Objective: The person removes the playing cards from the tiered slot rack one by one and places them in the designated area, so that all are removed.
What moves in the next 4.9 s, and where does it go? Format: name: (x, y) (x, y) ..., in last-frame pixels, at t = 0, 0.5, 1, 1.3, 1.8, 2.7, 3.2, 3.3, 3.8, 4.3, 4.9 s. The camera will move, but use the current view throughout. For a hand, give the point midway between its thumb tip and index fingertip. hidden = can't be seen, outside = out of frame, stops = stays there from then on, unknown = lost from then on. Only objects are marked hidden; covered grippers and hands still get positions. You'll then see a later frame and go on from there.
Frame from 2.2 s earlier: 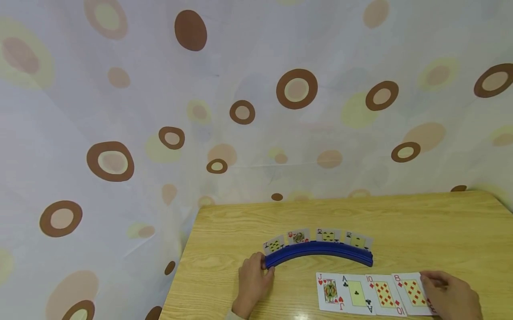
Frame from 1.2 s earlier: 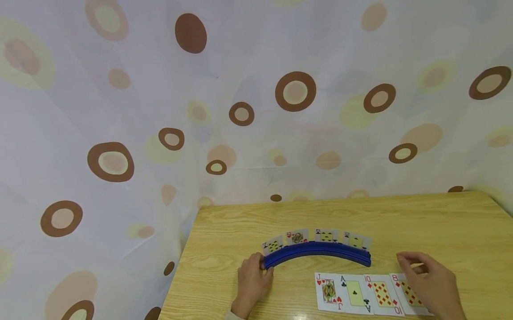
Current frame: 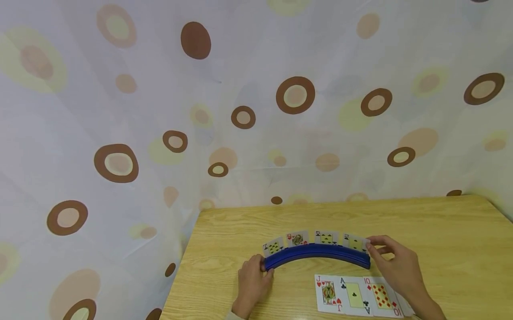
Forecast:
two of spades card: (355, 244) (360, 243) (360, 253) (349, 276) (337, 305) outside stops
right hand: (367, 239) (371, 238) (374, 246) (363, 265) (350, 288) (343, 305) (343, 319) outside outside (344, 312) (347, 254)

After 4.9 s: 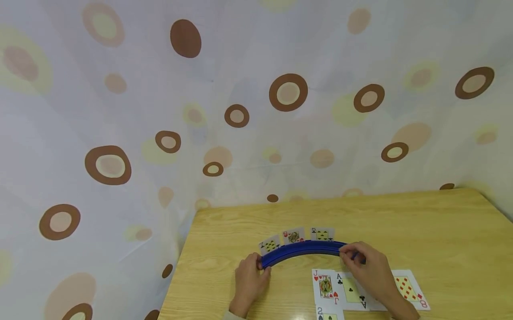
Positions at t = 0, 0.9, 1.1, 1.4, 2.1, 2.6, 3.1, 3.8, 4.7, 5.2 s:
five of clubs card: (322, 235) (322, 235) (322, 235) (323, 235) (324, 234) (328, 237) (338, 257) (348, 282) (357, 313) outside
right hand: (343, 251) (338, 236) (338, 237) (337, 234) (337, 235) (342, 239) (353, 258) (362, 281) (369, 304) (374, 319)

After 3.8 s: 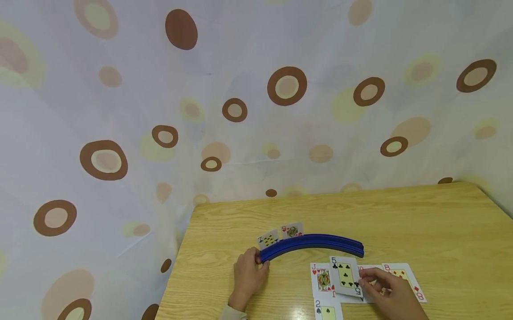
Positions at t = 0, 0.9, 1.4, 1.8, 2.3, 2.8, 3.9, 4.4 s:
five of clubs card: (345, 276) (354, 306) (356, 316) outside (357, 319) outside (355, 316) (355, 316)
right hand: (359, 274) (367, 298) (372, 312) outside (372, 319) (371, 316) (340, 275) (326, 248)

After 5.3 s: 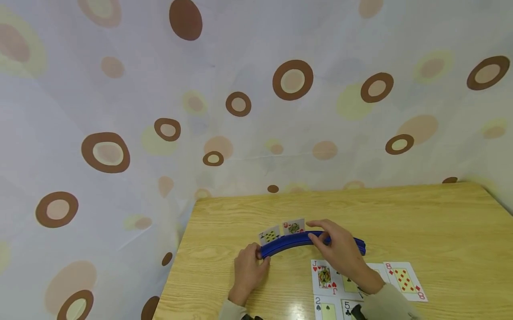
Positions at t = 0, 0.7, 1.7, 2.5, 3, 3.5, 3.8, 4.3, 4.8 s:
queen of hearts card: (294, 228) (294, 228) (296, 228) (317, 237) (336, 247) (353, 268) (363, 277) (381, 294) (390, 312)
right hand: (311, 228) (309, 221) (310, 223) (331, 232) (350, 239) (366, 256) (376, 264) (390, 275) (396, 289)

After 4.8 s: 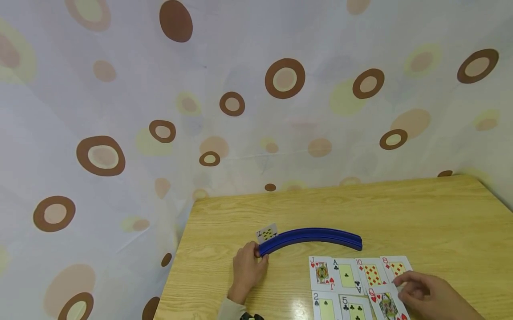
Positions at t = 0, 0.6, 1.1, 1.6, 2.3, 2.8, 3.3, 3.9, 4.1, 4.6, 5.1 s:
right hand: (393, 283) (395, 290) (393, 286) (383, 277) (357, 253) (320, 229) (302, 226) (291, 225) (289, 224) (283, 229) (283, 232)

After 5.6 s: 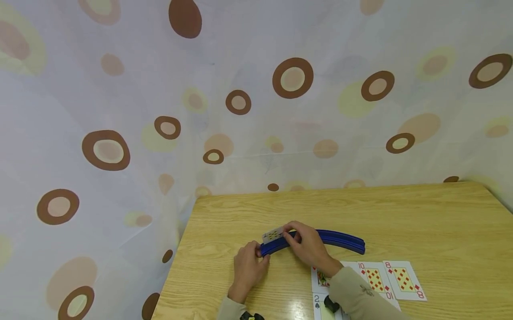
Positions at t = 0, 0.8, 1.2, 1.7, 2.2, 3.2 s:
seven of clubs card: (274, 236) (290, 231) (296, 231) (310, 231) (325, 238) (359, 258)
right hand: (287, 231) (306, 230) (313, 231) (326, 233) (341, 240) (374, 258)

